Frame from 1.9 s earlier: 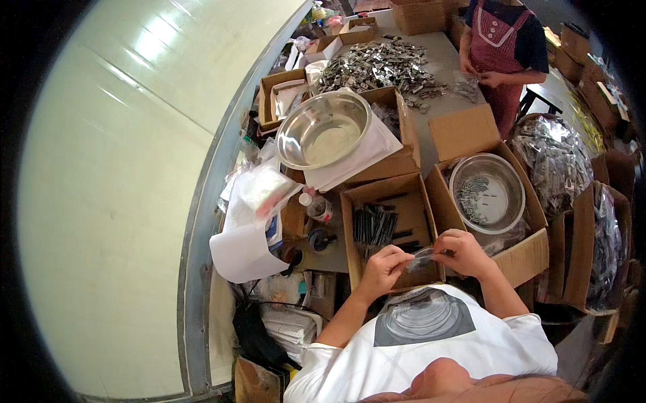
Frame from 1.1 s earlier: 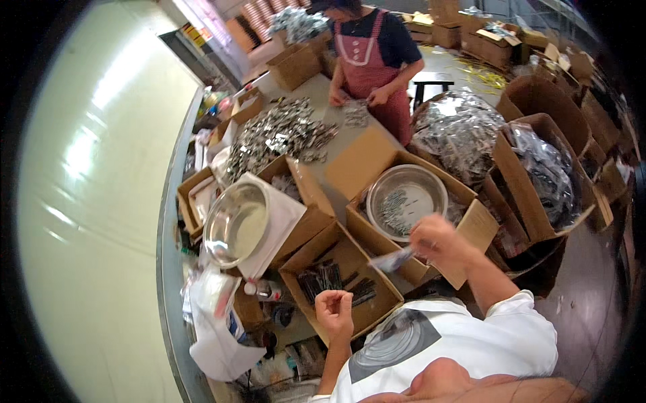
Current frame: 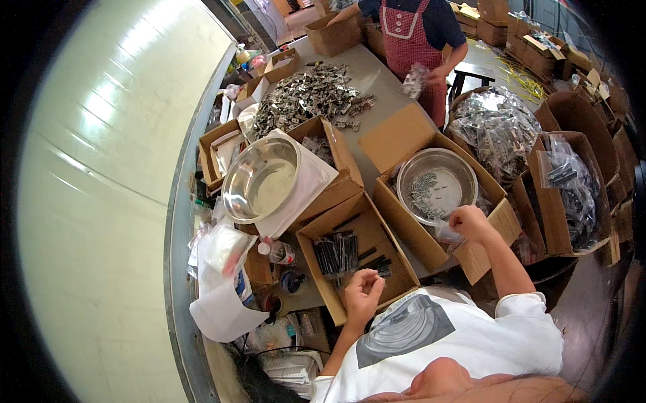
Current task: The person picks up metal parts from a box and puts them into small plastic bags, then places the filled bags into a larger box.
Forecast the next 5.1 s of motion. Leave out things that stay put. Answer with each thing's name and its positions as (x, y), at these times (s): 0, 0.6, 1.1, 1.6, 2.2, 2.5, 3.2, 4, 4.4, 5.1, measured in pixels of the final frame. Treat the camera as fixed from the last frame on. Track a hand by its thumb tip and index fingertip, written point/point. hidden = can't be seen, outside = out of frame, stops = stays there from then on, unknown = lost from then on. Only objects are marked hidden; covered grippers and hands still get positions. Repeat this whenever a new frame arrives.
small clear plastic bag: (448, 232) (419, 256) (407, 251) (373, 271) (368, 276) (366, 274) (372, 286) (374, 279) (372, 274) (386, 278)
bunch of black metal strips: hidden hidden hidden hidden hidden hidden (345, 242) (350, 246) (371, 273) (381, 279)
left hand: (383, 280)/(375, 271) (419, 258)/(418, 258) (393, 249)/(399, 254) (378, 274)/(383, 273) (386, 280)/(384, 281) (374, 279)/(371, 286) (360, 291)/(364, 289) (362, 288)/(366, 279) (376, 277)/(371, 260) (381, 285)/(382, 269)
right hand: (455, 230)/(453, 227) (557, 189)/(555, 171) (513, 198)/(515, 181) (389, 277)/(382, 269) (391, 276)/(387, 272) (389, 286)/(385, 282) (362, 251)/(355, 244) (360, 253)/(366, 250) (382, 276)/(371, 265) (425, 206)/(420, 198)

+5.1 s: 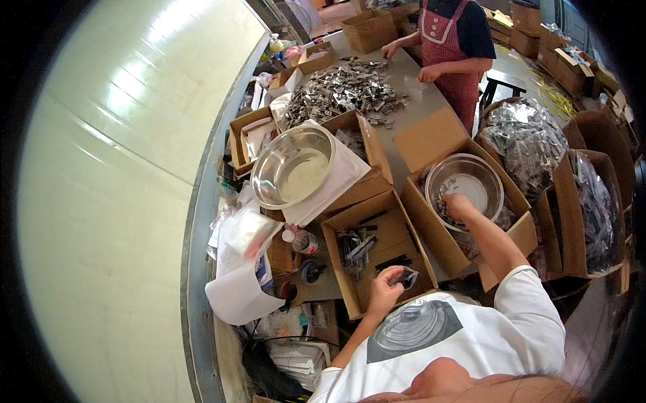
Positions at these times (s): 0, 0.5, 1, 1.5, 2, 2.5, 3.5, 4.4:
handful of small screws: (445, 203) (466, 194) (465, 191) (464, 194) (464, 197) hidden hidden hidden
left hand: (400, 285)/(402, 269) (397, 285)/(400, 268) (397, 287)/(399, 270) (397, 287)/(400, 270) (398, 287)/(400, 269) (399, 279)/(401, 261) (395, 275)/(394, 272) (396, 274)/(384, 276)
right hand: (449, 210)/(446, 202) (477, 185)/(465, 180) (470, 192)/(461, 174) (469, 187)/(461, 173) (470, 185)/(457, 177) (401, 262)/(388, 270) (410, 273)/(409, 268) (409, 276)/(410, 271)

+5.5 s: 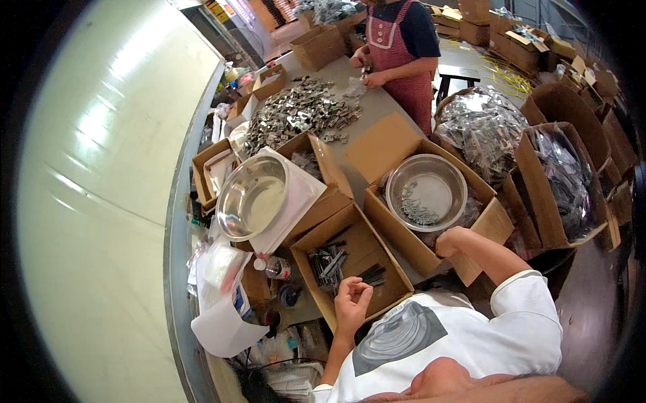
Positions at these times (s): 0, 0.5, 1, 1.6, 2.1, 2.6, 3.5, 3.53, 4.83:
small clear plastic bag: hidden hidden hidden (436, 241) (429, 237) (435, 240) (372, 273) (372, 273) (369, 305)
left hand: (369, 289)/(361, 280) (375, 291)/(367, 283) (377, 294)/(372, 285) (375, 295)/(371, 286) (399, 283)/(398, 279) (401, 285)/(400, 280) (377, 283)/(380, 284) (377, 284)/(380, 285) (357, 314)/(361, 310)
right hand: (441, 254)/(446, 250) (443, 255)/(446, 249) (446, 250)/(447, 245) (446, 238)/(444, 237) (426, 225)/(429, 220) (435, 233)/(437, 229) (384, 282)/(379, 278) (385, 282)/(380, 278) (378, 273)/(374, 266)

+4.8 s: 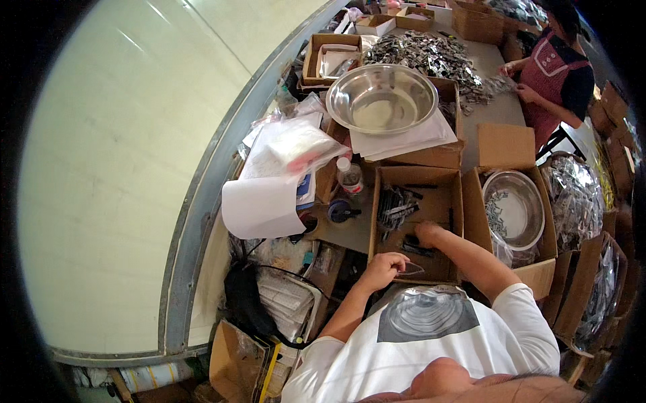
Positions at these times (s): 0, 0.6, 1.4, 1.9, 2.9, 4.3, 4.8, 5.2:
small clear plastic bag: (411, 269) (411, 267) (432, 255) (435, 261) (428, 262) stops
bunch of black metal strips: hidden (404, 199) (428, 253) (430, 259) (425, 260) (429, 257) hidden hidden
handful of small screws: hidden hidden hidden (486, 212) (508, 207) (451, 241) hidden hidden
left hand: (394, 270)/(401, 269) (395, 266)/(405, 262) (428, 259)/(434, 241) (428, 263)/(434, 249) (422, 264)/(427, 249) (426, 264)/(433, 247) (427, 263)/(431, 251) (420, 263)/(422, 259)
right hand: (425, 245)/(426, 237) (413, 217)/(403, 206) (443, 245)/(445, 234) (487, 223)/(487, 216) (513, 208)/(507, 191) (460, 221)/(442, 233) (441, 268)/(438, 258) (439, 267)/(438, 262)

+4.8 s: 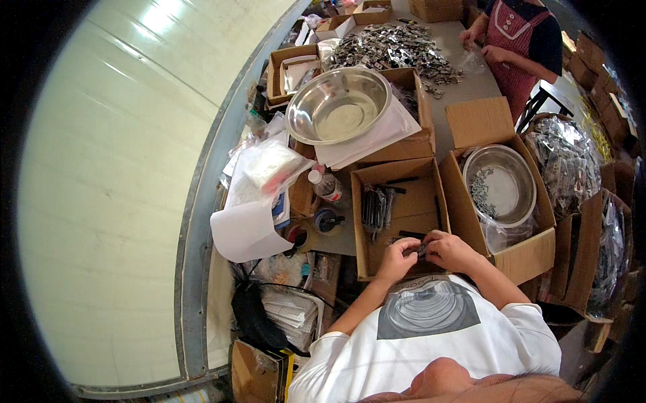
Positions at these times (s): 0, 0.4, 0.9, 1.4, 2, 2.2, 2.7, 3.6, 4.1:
small clear plastic bag: hidden hidden hidden hidden hidden hidden (469, 225) (410, 240) (413, 238)
left hand: (416, 256)/(418, 244) (408, 258)/(410, 253) (407, 254)/(404, 252) (406, 244)/(399, 245) (414, 248)/(411, 243) (414, 252)/(413, 246) (429, 249)/(428, 238) (393, 231)/(394, 235) (397, 230)/(401, 227)
right hand: (430, 259)/(426, 249) (428, 258)/(426, 253) (420, 259)/(422, 252) (446, 247)/(450, 243) (583, 222)/(587, 220) (497, 237)/(499, 217) (472, 219)/(467, 211) (427, 207)/(425, 215) (435, 238)/(433, 230)

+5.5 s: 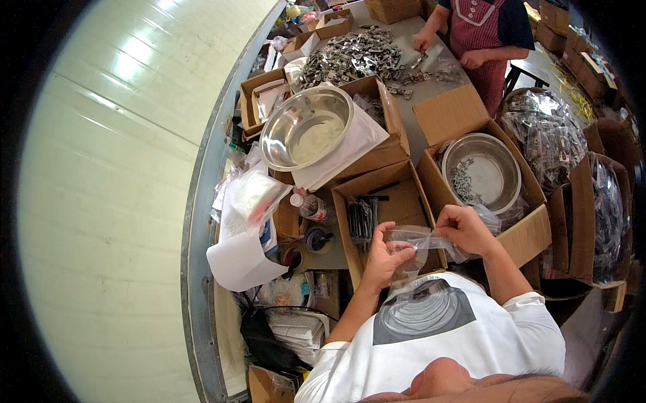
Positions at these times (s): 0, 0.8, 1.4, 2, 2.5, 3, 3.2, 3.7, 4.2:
small clear plastic bag: (408, 252) (412, 258) (413, 264) (402, 263) (388, 257) (393, 262) (390, 247) (385, 247) (393, 250)
small clear plastic bag: (444, 245) (449, 250) (455, 256) (500, 207) hidden hidden hidden hidden hidden
left hand: (412, 251)/(393, 225) (417, 261)/(400, 228) (417, 270)/(410, 237) (405, 259)/(402, 243) (384, 244)/(384, 241) (389, 250)/(386, 248) (377, 244)/(371, 243) (392, 248)/(397, 249) (400, 255)/(397, 258)
right hand: (438, 234)/(442, 230) (444, 233)/(449, 232) (448, 233)/(451, 231) (519, 194)/(523, 188) (528, 360)/(475, 351) (403, 241)/(399, 229) (406, 234)/(402, 228) (404, 254)/(402, 252) (405, 251)/(402, 247)

